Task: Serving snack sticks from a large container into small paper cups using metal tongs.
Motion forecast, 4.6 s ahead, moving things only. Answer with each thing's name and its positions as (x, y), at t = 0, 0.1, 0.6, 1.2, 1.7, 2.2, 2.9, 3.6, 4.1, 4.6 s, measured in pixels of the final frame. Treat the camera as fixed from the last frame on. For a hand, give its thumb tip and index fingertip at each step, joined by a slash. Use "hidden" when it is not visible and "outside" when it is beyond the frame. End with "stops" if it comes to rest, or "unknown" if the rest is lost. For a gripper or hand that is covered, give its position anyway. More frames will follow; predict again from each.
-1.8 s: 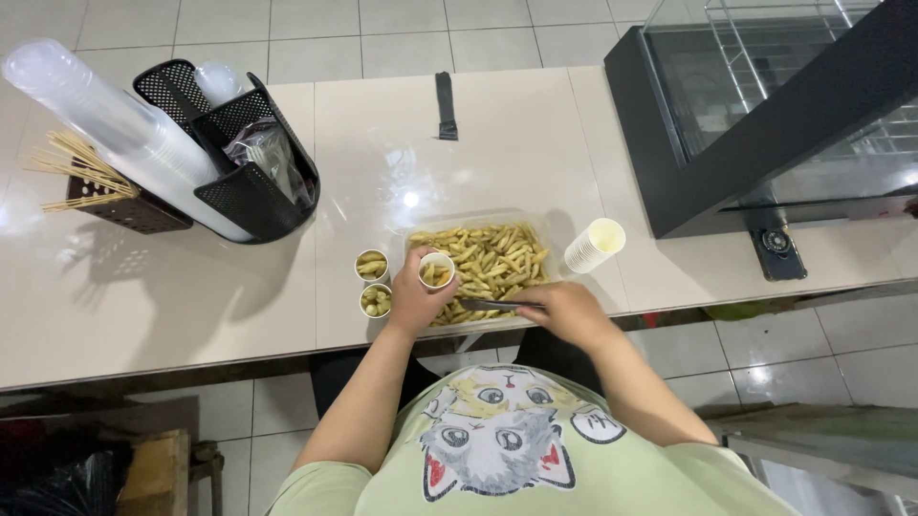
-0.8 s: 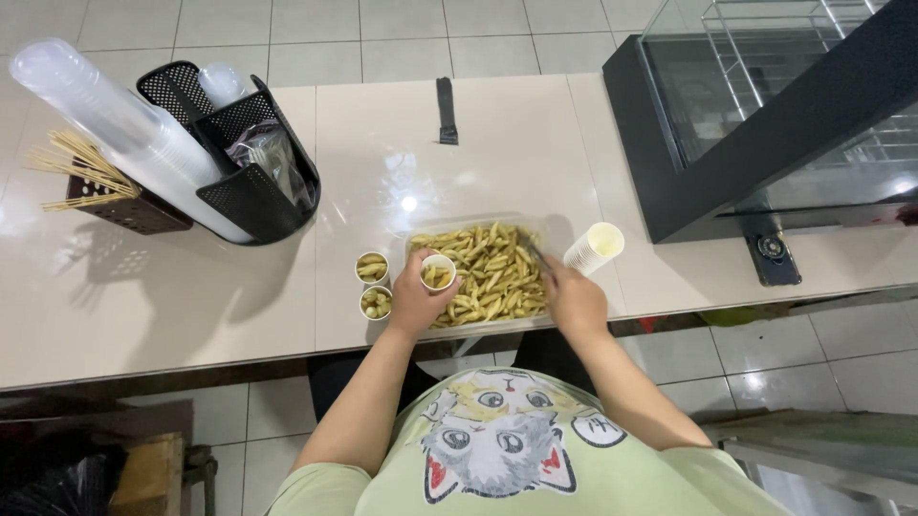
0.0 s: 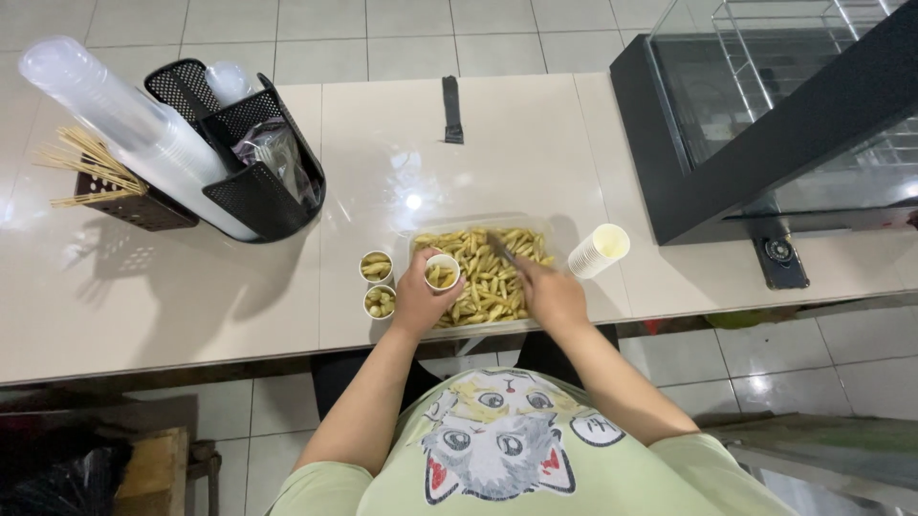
metal tongs: (508, 255) (506, 265) (493, 271) (528, 256) (537, 261) (517, 256) (515, 249) (504, 257) (501, 260) (510, 279)
right hand: (520, 274)/(517, 259) (516, 283)/(513, 267) (507, 286)/(504, 270) (542, 277)/(541, 264) (549, 279)/(549, 268) (536, 269)/(535, 261) (532, 261)/(530, 256) (533, 276)/(525, 261) (525, 280)/(521, 262) (523, 294)/(523, 281)

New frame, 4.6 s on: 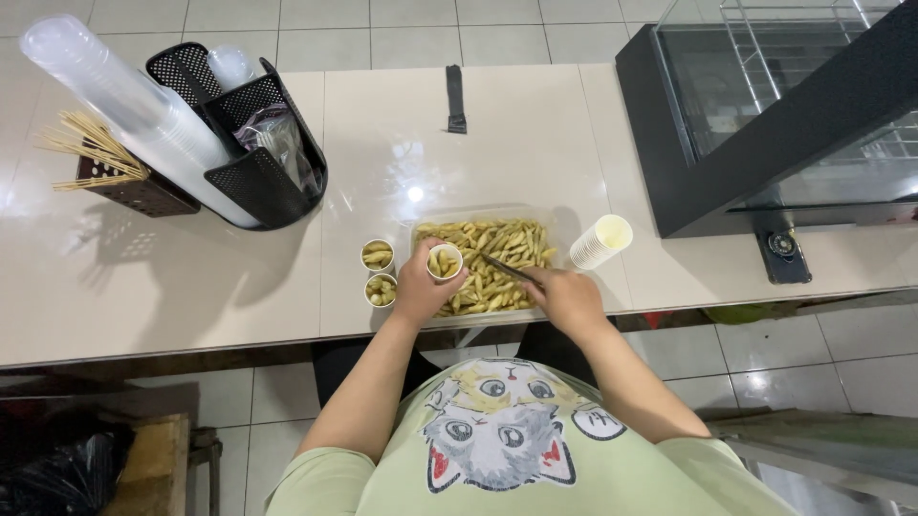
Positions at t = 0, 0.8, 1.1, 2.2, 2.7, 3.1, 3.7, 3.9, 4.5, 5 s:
metal tongs: (511, 271) (500, 306) (495, 307) (507, 266) (543, 250) (535, 246) (511, 272) (507, 293) (473, 300) (487, 277)
right hand: (524, 286)/(524, 273) (523, 308)/(517, 298) (511, 310)/(507, 299) (524, 285)/(527, 273) (553, 272)/(556, 252) (546, 275)/(546, 253) (529, 294)/(529, 270) (530, 302)/(527, 288) (493, 309)/(482, 298) (504, 294)/(496, 276)

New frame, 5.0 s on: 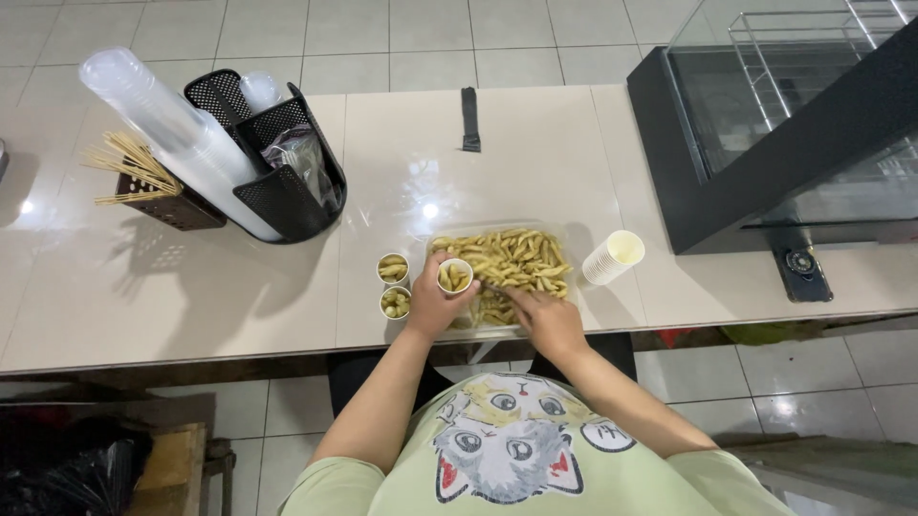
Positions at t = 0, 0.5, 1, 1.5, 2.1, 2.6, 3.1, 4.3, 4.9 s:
metal tongs: (501, 291) (540, 265) (554, 270) (520, 293) (480, 258) (525, 262) (559, 260) (536, 253) (536, 255)
right hand: (517, 308)/(509, 290) (555, 286)/(557, 271) (563, 286)/(564, 274) (535, 307)/(529, 290) (498, 280)/(490, 261) (542, 287)/(536, 264) (567, 279)/(568, 265) (552, 269)/(554, 263) (553, 271)/(556, 262)

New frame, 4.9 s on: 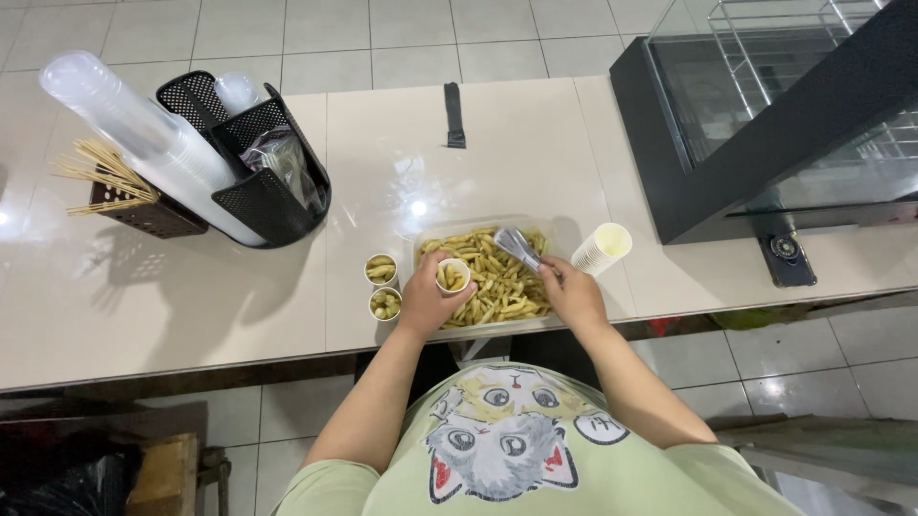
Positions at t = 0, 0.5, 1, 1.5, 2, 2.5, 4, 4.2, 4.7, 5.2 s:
metal tongs: (524, 252) (523, 254) (507, 290) (524, 253) (521, 281) (546, 255) (502, 316) (489, 317) (482, 304) (492, 291)
right hand: (541, 268)/(544, 258) (544, 272)/(542, 261) (538, 298)/(527, 285) (540, 272)/(541, 253) (537, 299)/(535, 282) (555, 281)/(554, 262) (528, 323)/(511, 311) (518, 320)/(500, 308) (514, 317)/(503, 305) (515, 311)/(507, 293)

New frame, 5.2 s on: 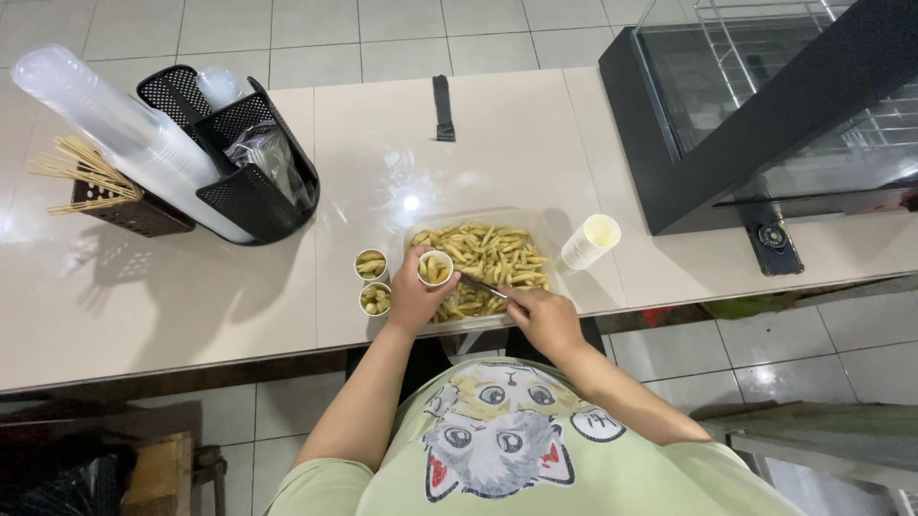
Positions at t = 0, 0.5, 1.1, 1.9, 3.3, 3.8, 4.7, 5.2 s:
metal tongs: (486, 287) (532, 252) (496, 284) (499, 249) (530, 248) (498, 249) (491, 261) (495, 260)
right hand: (510, 306)/(501, 289) (545, 273)/(546, 257) (515, 300)/(511, 286) (509, 271)/(507, 255) (545, 271)/(549, 255) (510, 262)/(513, 255) (521, 283)/(511, 268) (522, 283)/(518, 264)

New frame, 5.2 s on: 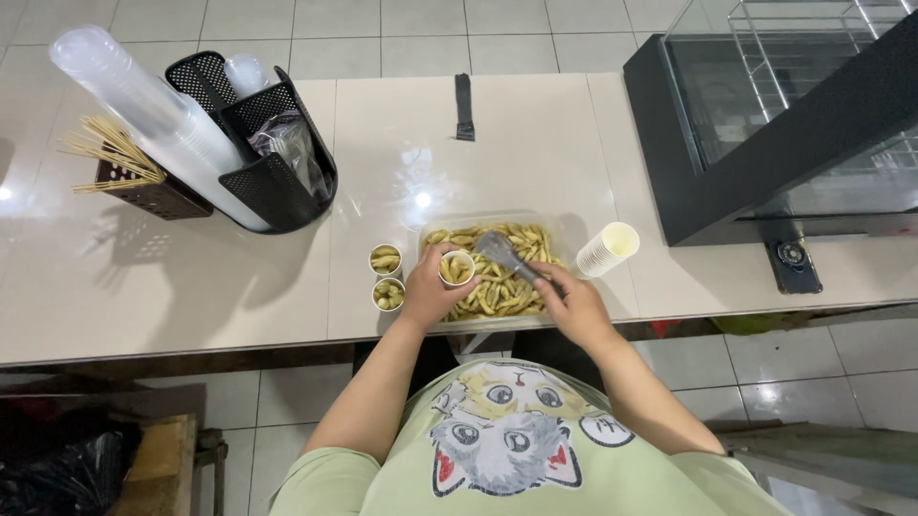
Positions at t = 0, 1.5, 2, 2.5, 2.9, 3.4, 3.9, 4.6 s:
metal tongs: (511, 259) (501, 310) (499, 290) (510, 273) (537, 261) (550, 261) (505, 284) (524, 264)
right hand: (538, 284)/(534, 266) (523, 312)/(516, 300) (523, 307)/(514, 293) (528, 297)/(527, 279) (549, 282)/(550, 265) (558, 282)/(562, 268) (522, 301)/(520, 286) (539, 280)/(544, 272)

